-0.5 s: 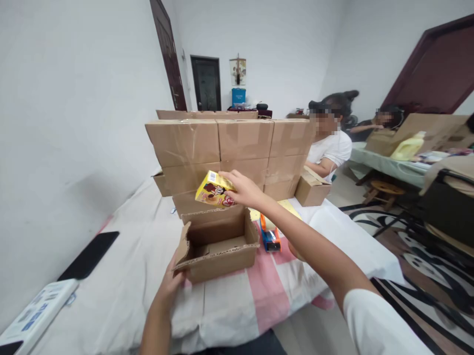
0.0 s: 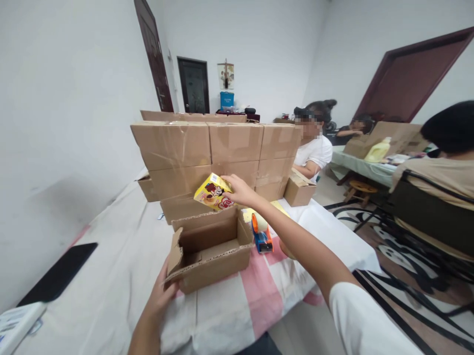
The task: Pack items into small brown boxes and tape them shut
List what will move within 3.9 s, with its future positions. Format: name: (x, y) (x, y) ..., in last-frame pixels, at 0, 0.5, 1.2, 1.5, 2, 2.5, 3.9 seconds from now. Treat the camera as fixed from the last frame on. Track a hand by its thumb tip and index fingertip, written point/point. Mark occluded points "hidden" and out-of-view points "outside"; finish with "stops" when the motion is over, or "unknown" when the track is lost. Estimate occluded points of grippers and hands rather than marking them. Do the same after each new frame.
yellow snack box: (215, 193) (232, 199) (240, 197) (239, 170) (211, 249) (207, 249) hidden
right hand: (225, 194)/(219, 178) (233, 205)/(235, 197) (243, 202)/(247, 196) (251, 178)/(255, 157) (226, 251)/(215, 246) (221, 254)/(207, 247) (253, 234)/(241, 231)

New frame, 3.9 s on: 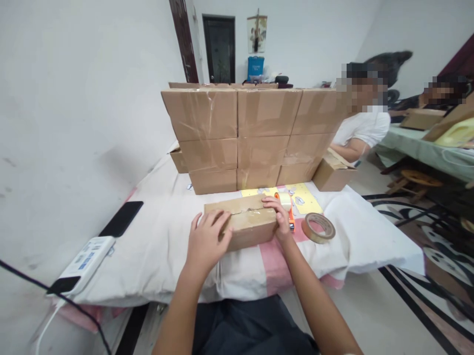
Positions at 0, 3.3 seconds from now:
right hand: (278, 213)/(264, 209) (265, 227)/(266, 210)

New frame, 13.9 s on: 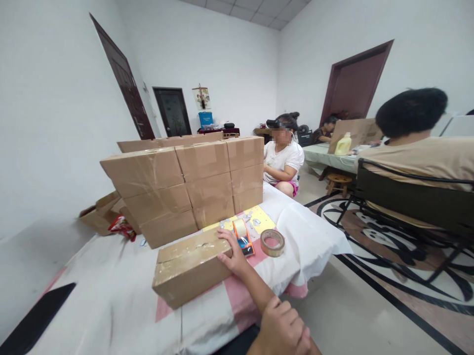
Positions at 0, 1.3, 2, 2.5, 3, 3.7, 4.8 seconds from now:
blue and orange tape dispenser: (243, 238) (242, 237) (251, 268) (248, 273) (256, 269) (261, 267) (253, 242)
left hand: (307, 331)/(298, 333) (280, 326)/(293, 318) (238, 282)/(240, 274) (251, 284)/(253, 295) (261, 293)/(263, 303) (261, 308)/(261, 317) (198, 314)/(193, 317)
right hand: (217, 257)/(218, 239) (240, 233)/(244, 229) (246, 254)/(247, 246) (258, 254)/(253, 248) (269, 250)/(261, 249) (275, 241)/(266, 240) (257, 212)/(249, 219)

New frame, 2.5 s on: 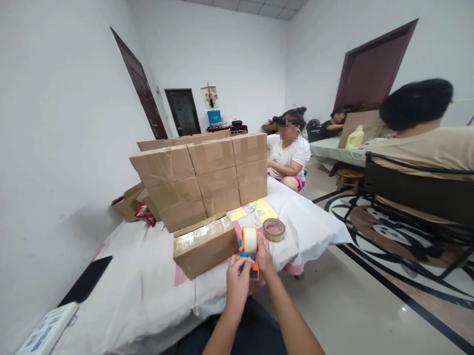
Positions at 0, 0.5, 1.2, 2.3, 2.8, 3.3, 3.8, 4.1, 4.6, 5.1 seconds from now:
blue and orange tape dispenser: (250, 251) (257, 248) (260, 246) (254, 225) (239, 221) (234, 224) stops
strip of clear tape: hidden hidden hidden (208, 280) (199, 283) (216, 274) (215, 263) (223, 216) (217, 221) (221, 223)
left hand: (250, 257)/(253, 267) (259, 265)/(261, 273) (258, 276)/(259, 284) (208, 278)/(204, 282) (197, 281)/(198, 284) (208, 282)/(213, 283) (208, 271)/(206, 268) (210, 248)/(207, 226) (214, 243)/(216, 225) (215, 241)/(219, 226)
right hand: (259, 236)/(255, 233) (268, 233)/(262, 234) (273, 225)/(266, 225) (258, 199)/(251, 207) (237, 202)/(239, 199) (220, 279)/(215, 273) (221, 256)/(220, 260) (221, 220)/(224, 223) (216, 223)/(219, 222) (218, 220)/(221, 214)

